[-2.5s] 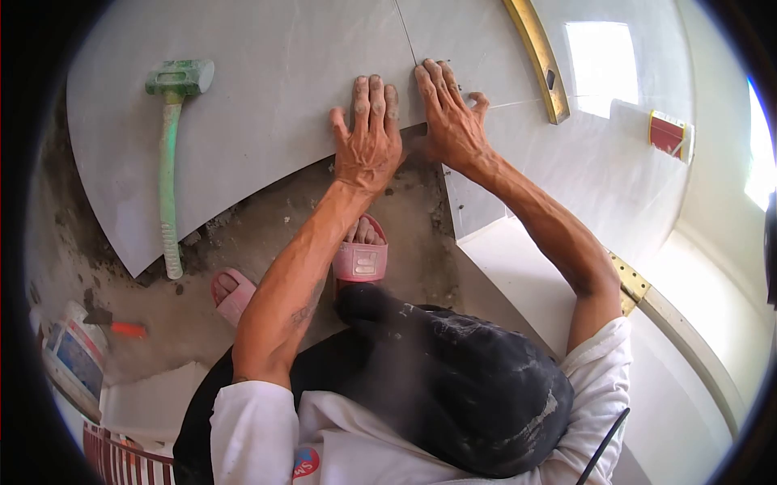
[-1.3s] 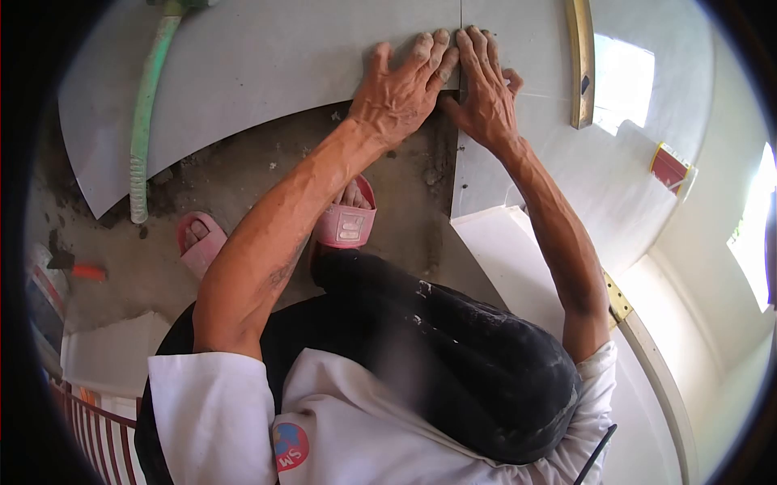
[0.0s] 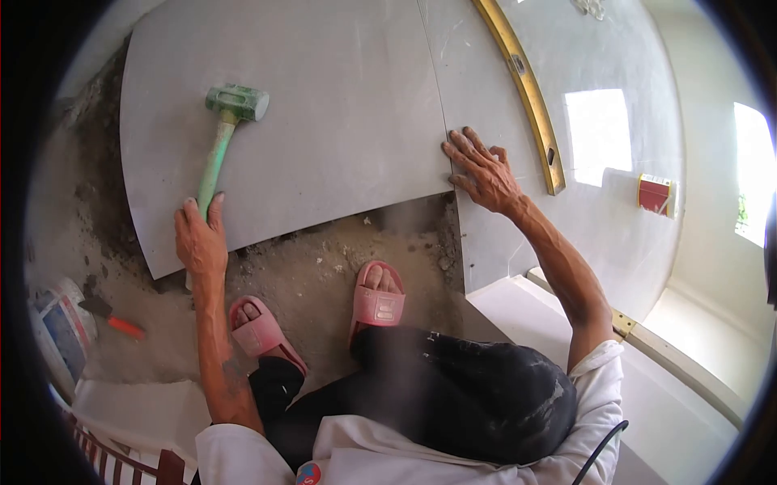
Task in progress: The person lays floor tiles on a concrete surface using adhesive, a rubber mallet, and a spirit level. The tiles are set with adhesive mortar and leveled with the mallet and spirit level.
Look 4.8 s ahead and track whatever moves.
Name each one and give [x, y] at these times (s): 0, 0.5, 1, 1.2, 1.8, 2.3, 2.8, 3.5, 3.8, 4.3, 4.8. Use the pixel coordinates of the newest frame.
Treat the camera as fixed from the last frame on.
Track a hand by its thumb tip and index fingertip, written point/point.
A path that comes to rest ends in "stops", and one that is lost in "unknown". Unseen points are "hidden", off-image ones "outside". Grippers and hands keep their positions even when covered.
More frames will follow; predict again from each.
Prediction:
green rubber mallet: [220, 148] [271, 76] [196, 137] [174, 181] [190, 168] stops
orange-handled trowel: [112, 320] [112, 320] [112, 320] [112, 320] [112, 320] [118, 312] [168, 362] [199, 326] [238, 324] [276, 319] [316, 357]
left hand: [220, 197]/[195, 205] [263, 128]/[248, 143] [184, 196]/[175, 208] [172, 245]/[157, 237] [135, 298]/[127, 300] [122, 300]/[121, 305] [181, 351]/[183, 355] [217, 305]/[219, 312] [259, 309]/[258, 306] [292, 300]/[290, 303] [318, 342]/[316, 349]
right hand: [453, 177]/[446, 145] [437, 106]/[438, 78] [430, 94]/[426, 82] [353, 90]/[344, 88] [375, 166]/[382, 177] [408, 243]/[415, 231] [559, 279]/[577, 256] [545, 311]/[580, 277] [547, 309]/[589, 270] [538, 343]/[583, 297] [535, 334]/[580, 298]

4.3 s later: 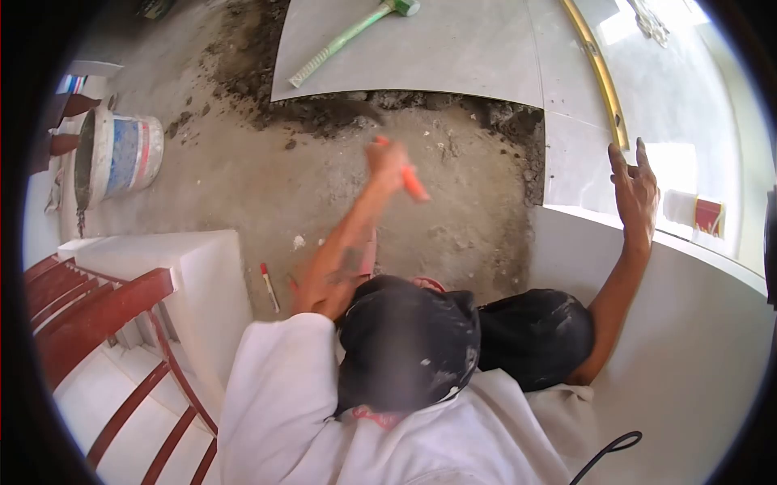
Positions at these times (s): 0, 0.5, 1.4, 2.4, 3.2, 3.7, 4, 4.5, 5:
orange-handled trowel: [381, 142] [409, 176] [350, 111] [333, 140] [405, 121] [460, 123] [473, 114] [505, 152] [438, 146]
left hand: [397, 144]/[394, 147] [409, 179]/[402, 192] [353, 132]/[337, 129] [335, 155]/[325, 142] [417, 140]/[395, 140] [464, 140]/[440, 140] [476, 128]/[446, 130] [507, 159]/[484, 170] [439, 156]/[420, 154]
right hand: [614, 147]/[643, 144] [611, 153]/[641, 147] [605, 156]/[632, 154] stops

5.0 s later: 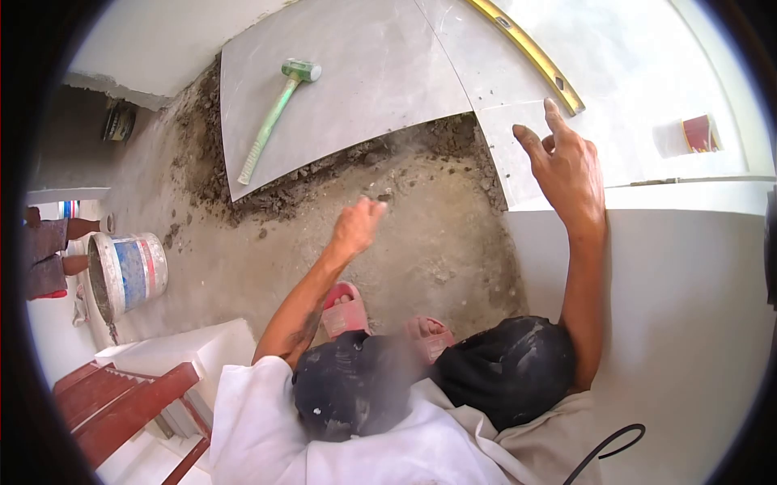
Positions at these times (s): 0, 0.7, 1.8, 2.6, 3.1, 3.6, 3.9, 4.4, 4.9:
orange-handled trowel: [370, 198] [390, 189] [318, 175] [247, 222] [266, 209] [212, 270] [238, 264] [233, 254] [232, 254]
left hand: [381, 204]/[367, 207] [396, 197]/[383, 208] [326, 186]/[316, 189] [257, 229]/[249, 236] [275, 213]/[270, 226] [214, 270]/[221, 281] [244, 260]/[245, 264] [247, 273]/[241, 273] [359, 289]/[364, 286]
right hand: [522, 134]/[552, 114] [520, 134]/[554, 114] [525, 132]/[562, 114] [533, 140]/[568, 117] [534, 144]/[567, 120] [542, 154]/[542, 147] [480, 246]/[477, 246] [465, 290]/[466, 290] [448, 290]/[459, 267]

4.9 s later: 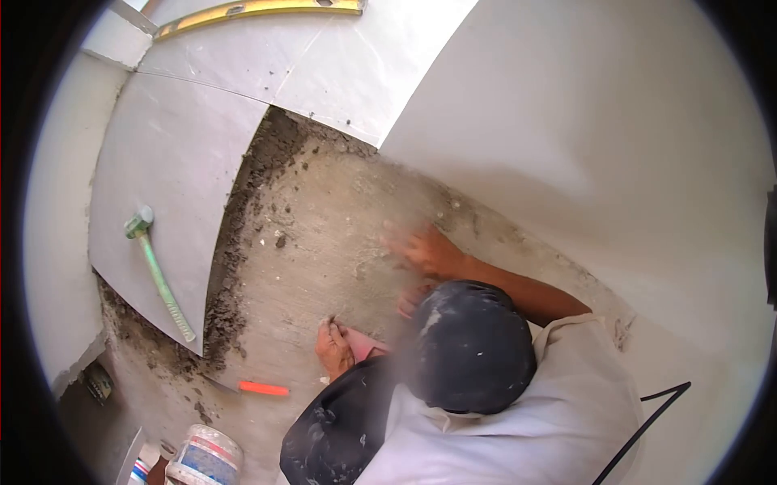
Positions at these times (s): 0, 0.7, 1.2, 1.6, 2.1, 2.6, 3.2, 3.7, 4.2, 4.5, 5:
white marker with red cap: hidden hidden hidden [351, 409] [366, 390] [211, 293] [140, 128] [144, 176] stops
left hand: [335, 327]/[337, 320] [328, 319]/[327, 319] [309, 402]/[308, 395] [358, 418]/[353, 423] [365, 400]/[362, 402] [222, 328]/[215, 316] [256, 396]/[262, 413] [271, 383]/[275, 393] [269, 386]/[266, 389] [277, 389]/[275, 394] [277, 389]/[275, 393]
right hand: [394, 264]/[384, 237] [449, 269]/[456, 238] [445, 284]/[442, 272] [397, 221]/[396, 212] [346, 250]/[347, 239] [213, 325]/[226, 314] [142, 137]/[149, 110] [182, 124]/[176, 105] [195, 133]/[197, 101] [199, 130]/[193, 104] [229, 91]/[227, 71]

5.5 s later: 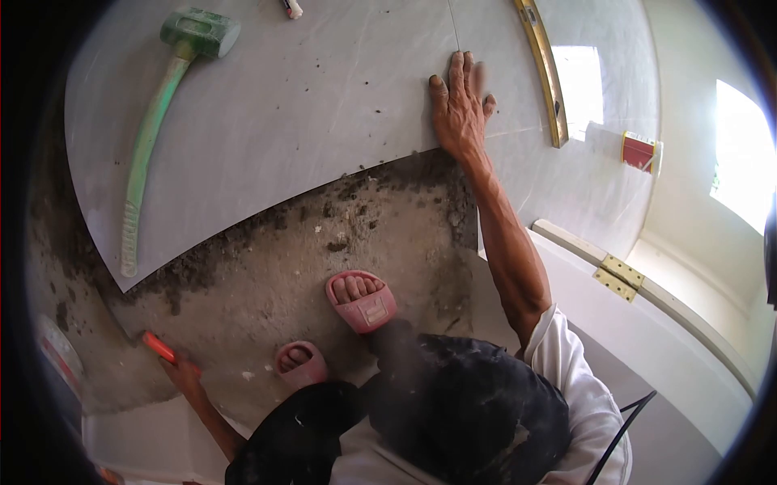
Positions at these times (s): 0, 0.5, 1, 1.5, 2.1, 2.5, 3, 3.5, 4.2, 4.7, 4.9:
green rubber mallet: [149, 127] [149, 127] [149, 127] [162, 94] outside outside [373, 2] [343, 38] [185, 128] [196, 126] [214, 122]
yellow spirit level: [534, 30] [534, 30] [534, 30] [534, 30] [534, 30] [534, 30] [534, 30] [534, 30] [526, 7] outside outside
left hand: [177, 352]/[166, 349] [179, 354]/[164, 350] [170, 356]/[154, 353] [152, 161]/[132, 145] [365, 25]/[334, 38] outside/[348, 16] [372, 31]/[336, 48] [339, 83]/[308, 101] [175, 198]/[157, 204] [171, 186]/[147, 166] [188, 167]/[163, 144]
right hand: [433, 80]/[460, 57] outside outside outside [453, 26]/outside [453, 25]/outside [439, 0]/outside [469, 123]/[462, 84] [514, 21]/[537, 12] outside outside

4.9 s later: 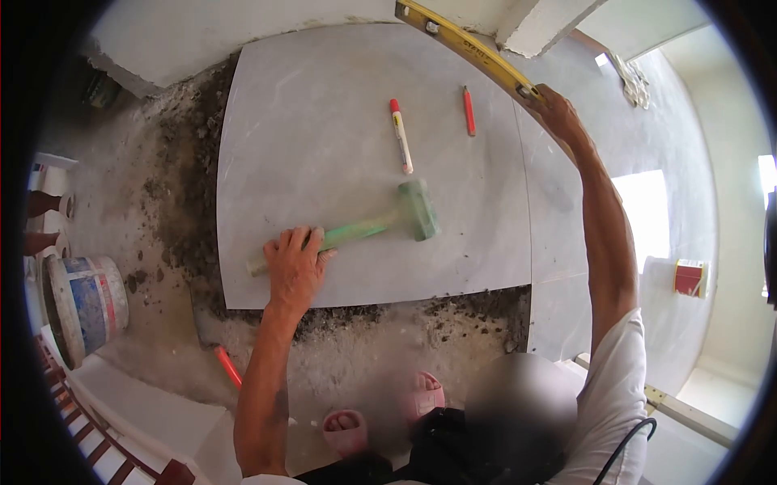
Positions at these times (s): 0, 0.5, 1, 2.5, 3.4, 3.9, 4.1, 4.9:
green rubber mallet: [354, 230] [360, 244] [392, 214] [387, 210] [387, 209] [378, 216] [382, 208] [390, 179]
orange-handled trowel: [220, 350] [220, 350] [220, 350] [220, 350] [220, 350] [218, 348] [218, 347] [149, 276]
yellow spirit level: [522, 87] [441, 70] [370, 98] [515, 112] [230, 109] [385, 96] stops
left hand: [330, 254]/[317, 230] [329, 258]/[319, 236] [367, 237]/[359, 216] [341, 243]/[342, 215] [343, 245]/[339, 216] [218, 325]/[190, 329] [230, 375]/[210, 381] [163, 281]/[153, 288]
right hand: [530, 100]/[533, 92] [443, 77]/[444, 69] [378, 101]/[380, 93] [494, 120]/[535, 97] [510, 121]/[537, 98] [445, 201]/[431, 176] [441, 214]/[428, 190] [447, 245]/[440, 237]

